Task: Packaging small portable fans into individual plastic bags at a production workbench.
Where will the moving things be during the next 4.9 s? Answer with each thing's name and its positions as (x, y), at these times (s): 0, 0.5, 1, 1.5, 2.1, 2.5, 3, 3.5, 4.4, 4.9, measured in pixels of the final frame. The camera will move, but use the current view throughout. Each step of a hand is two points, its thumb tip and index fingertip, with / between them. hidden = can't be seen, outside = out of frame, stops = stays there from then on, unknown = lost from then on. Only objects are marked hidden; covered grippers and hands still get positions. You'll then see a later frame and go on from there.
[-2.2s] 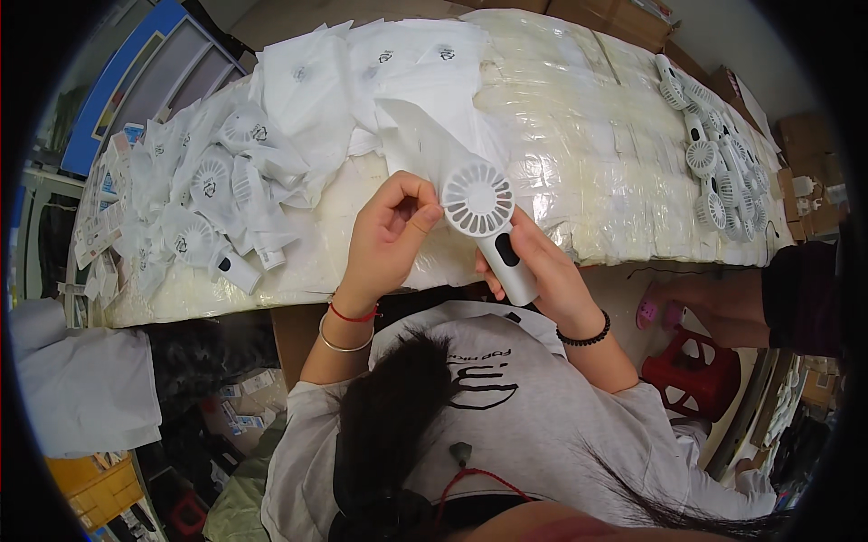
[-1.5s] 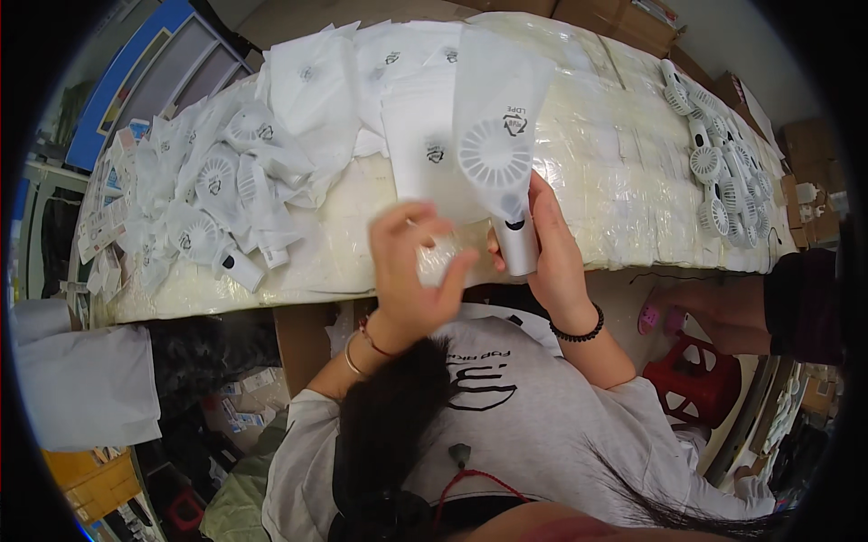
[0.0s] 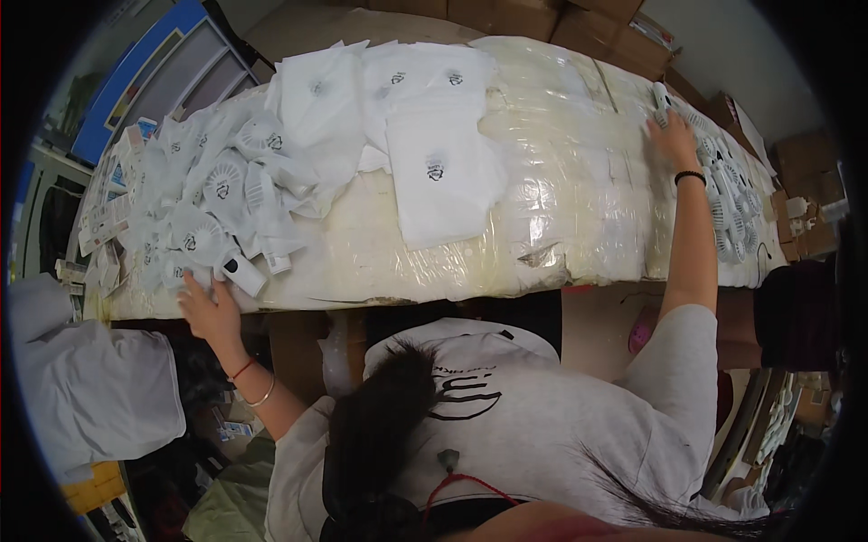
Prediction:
white handheld fan: (187, 275) (203, 266) hidden hidden hidden hidden hidden hidden hidden hidden
white handheld fan: hidden hidden (717, 124) (630, 102) (587, 214) (604, 223) (571, 203) (513, 263) (464, 199) (184, 275)
translucent plastic bag: (438, 173) (438, 173) (438, 173) (434, 167) (430, 181) (438, 181) (437, 189) (439, 211) (478, 196) (177, 271)
left hand: (211, 286)/(185, 279) (208, 270)/(181, 251) (376, 210)/(373, 182) (455, 212)/(461, 197) (437, 220)/(432, 214) (463, 220)/(457, 217) (462, 227)/(461, 226) (448, 234)/(449, 232) (475, 272)/(477, 262) (205, 276)/(185, 272)
right hand: (652, 115)/(668, 102) (690, 95)/(706, 91) (702, 121)/(705, 119) (626, 118)/(625, 88) (606, 226)/(618, 213) (622, 243)/(623, 227) (563, 236)/(561, 208) (535, 273)/(503, 226) (496, 216)/(477, 192) (588, 141)/(642, 146)

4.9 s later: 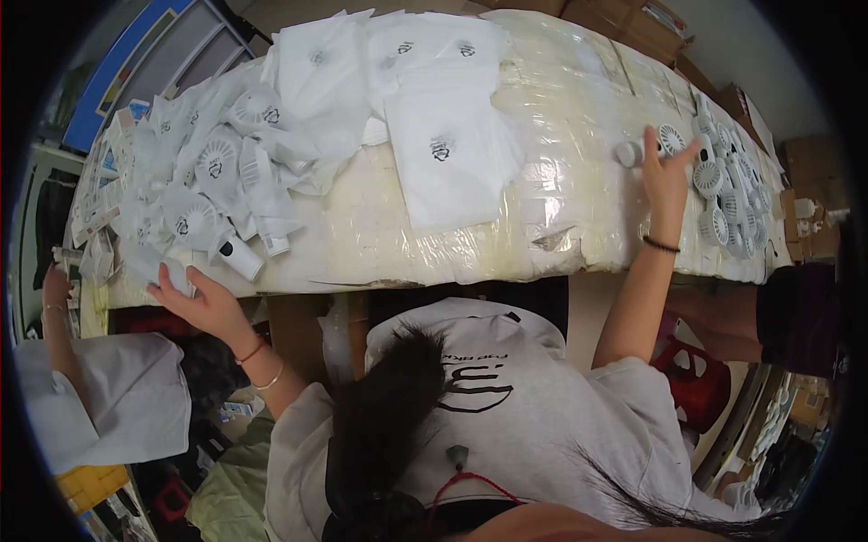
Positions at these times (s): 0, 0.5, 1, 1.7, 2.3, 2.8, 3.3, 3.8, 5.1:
white handheld fan: (165, 271) (194, 222) hidden hidden hidden hidden hidden hidden hidden
translucent plastic bag: (159, 266) (189, 217) hidden hidden hidden hidden hidden hidden hidden
white handheld fan: (648, 148) (602, 147) (585, 165) (503, 277) (513, 283) (553, 313) (506, 289) (483, 226) hidden
translucent plastic bag: (443, 152) (443, 152) (485, 141) (501, 185) (517, 195) (499, 197) (496, 233) (483, 195) hidden
left hand: (191, 271)/(168, 266) (441, 207)/(451, 194) (491, 193)/(488, 190) (509, 228)/(509, 218) (508, 229)/(508, 215) (484, 235)/(486, 224) (475, 261)/(476, 253) (526, 274)/(538, 265) (485, 221)/(500, 202)
right hand: (643, 135)/(694, 148) (611, 176)/(601, 163) (602, 180)/(597, 158) (565, 268)/(522, 220) (574, 262)/(535, 222) (593, 265)/(555, 217) (551, 271)/(521, 225) (544, 240)/(554, 192) (605, 195)/(597, 168)

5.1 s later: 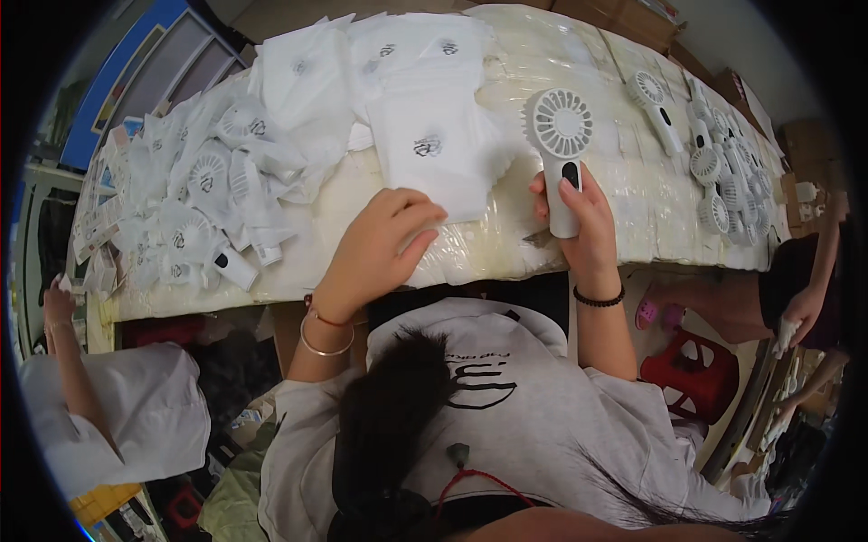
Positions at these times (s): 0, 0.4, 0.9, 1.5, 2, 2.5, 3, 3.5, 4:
white handheld fan: (562, 152) (565, 145) (552, 174) (504, 251) (491, 279) (503, 287) (479, 241) (458, 203) (175, 289)
translucent plastic bag: (429, 149) (444, 145) (435, 163) (446, 205) (483, 196) (476, 239) (450, 175) (454, 197) (169, 283)
left hand: (422, 232)/(434, 210) (448, 207)/(448, 200) (434, 205)/(434, 200) (412, 222)/(412, 211) (451, 244)/(449, 234) (452, 265)/(451, 256) (444, 258)/(451, 255) (468, 276)/(472, 260) (178, 296)/(160, 293)
right hand: (554, 189)/(545, 160) (560, 177)/(551, 147) (553, 211)/(552, 159) (524, 268)/(496, 208) (525, 284)/(489, 231) (533, 277)/(502, 234) (494, 259)/(483, 219) (476, 225)/(459, 191) (617, 101)/(638, 89)

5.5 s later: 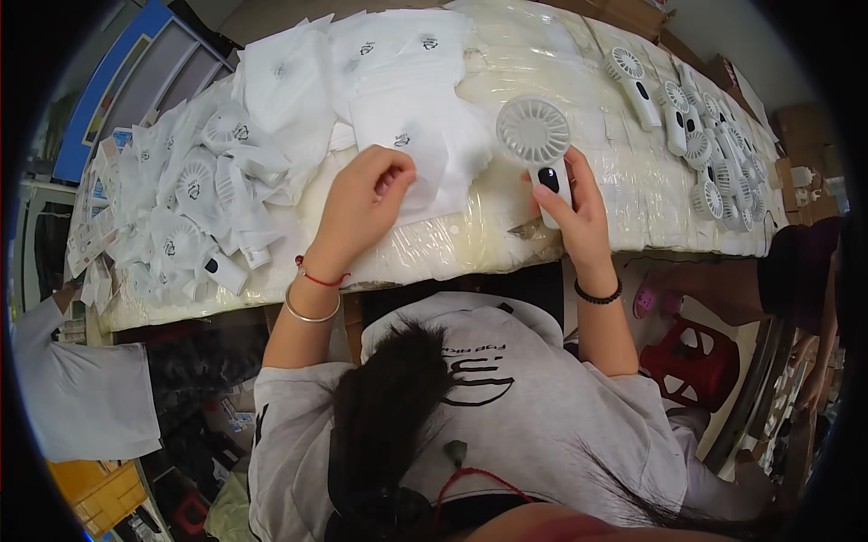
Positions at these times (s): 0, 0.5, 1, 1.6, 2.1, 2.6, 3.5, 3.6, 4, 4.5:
white handheld fan: (540, 156) (445, 253) (465, 244) (465, 250) (463, 285) (443, 247) (125, 311) (106, 305) (121, 314) hidden
translucent plastic bag: (411, 156) (388, 220) (410, 208) (405, 187) (403, 199) (400, 206) (102, 312) (98, 297) (114, 308) hidden
white handheld fan: (633, 83) (633, 83) (633, 83) (633, 83) (633, 83) (633, 83) (633, 83) (633, 83) (633, 83) (530, 124)
left hand: (413, 188)/(413, 181) (383, 237)/(380, 230) (393, 222)/(390, 216) (366, 196)/(364, 189) (385, 212)/(384, 206) (385, 254)/(382, 251) (152, 309)/(134, 298) (121, 303)/(105, 299) (121, 314)/(110, 311) (241, 309)/(235, 280)
right hand: (544, 200)/(550, 145) (464, 275)/(442, 220) (481, 273)/(471, 208) (486, 281)/(470, 204) (496, 281)/(445, 225) (468, 260)/(458, 207) (325, 355)/(290, 323) (418, 259)/(385, 231) (617, 132)/(626, 114) (450, 179)/(475, 151)

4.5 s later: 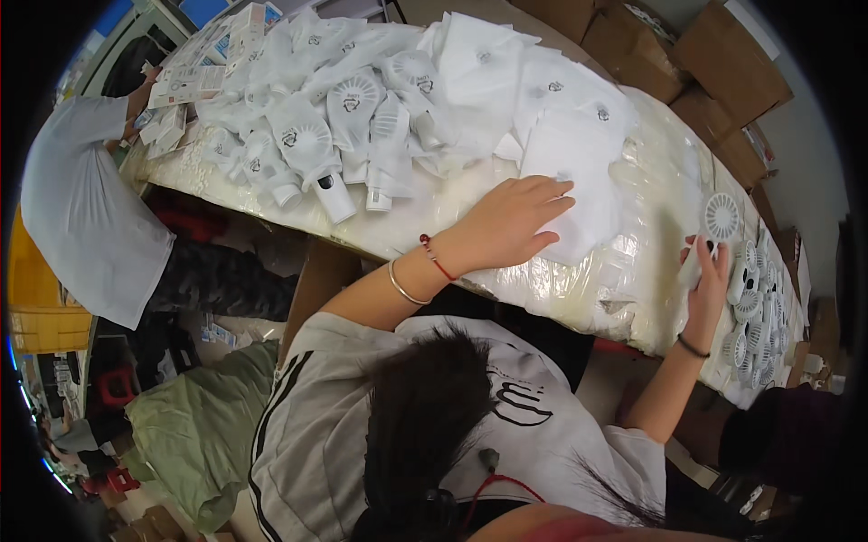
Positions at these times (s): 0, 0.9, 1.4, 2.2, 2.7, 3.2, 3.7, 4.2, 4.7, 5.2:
white handheld fan: (713, 233) (705, 252) (706, 252) (680, 279) (660, 314) (651, 284) (687, 262) (560, 147) hidden hidden
translucent plastic bag: (567, 183) (567, 232) (573, 213) (539, 201) (550, 215) (574, 215) (609, 249) (291, 112) hidden hidden
white handheld fan: (770, 264) (770, 264) (770, 264) (770, 264) (770, 264) (770, 264) (770, 264) (797, 304) (804, 336) (779, 303)
translucent plastic bag: hidden hidden hidden hidden hidden hidden (556, 193) (556, 193) (556, 193) (726, 254)
left hand: (548, 230)/(566, 206) (641, 265)/(647, 254) (647, 254)/(648, 249) (630, 254)/(630, 244) (629, 255)/(631, 251) (642, 269)/(652, 264) (691, 321)/(704, 309) (534, 182)/(526, 146) (484, 219)/(467, 198) (711, 277)/(717, 273)
right hand: (698, 243)/(701, 234) (707, 262)/(705, 249) (709, 266)/(707, 250) (692, 294)/(681, 258) (679, 315)/(672, 271) (675, 287)/(664, 256) (717, 275)/(691, 262) (790, 299)/(793, 301) (789, 337)/(788, 336) (757, 309)/(760, 296)

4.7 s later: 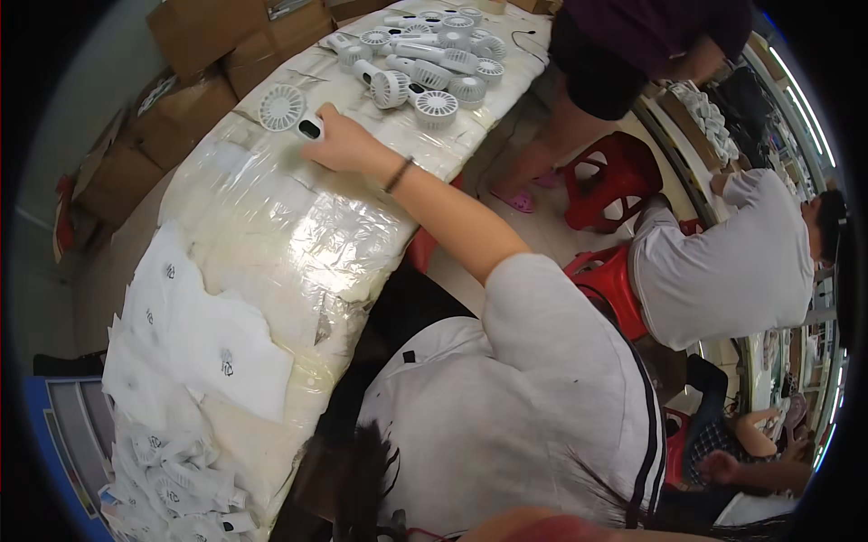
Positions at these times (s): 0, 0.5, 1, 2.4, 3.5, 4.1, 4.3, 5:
white handheld fan: (294, 117) (270, 253) (246, 278) (272, 401) outside outside hidden hidden
translucent plastic bag: (228, 363) (174, 401) (172, 417) (191, 442) outside outside hidden hidden
white handheld fan: hidden hidden hidden (290, 171) (290, 171) (270, 218) (277, 263) (258, 303)
left hand: outside (197, 433)/(191, 425) (200, 440)/(195, 434) (207, 451)/(201, 448) outside outside (171, 501)/(161, 493) (198, 462)/(195, 458)
right hand: (308, 149)/(320, 135) (212, 345)/(203, 321) (194, 366)/(185, 341) (221, 439)/(217, 415) (162, 348)/(148, 316) (161, 355)/(158, 329) (188, 370)/(189, 346) (205, 410)/(194, 388)

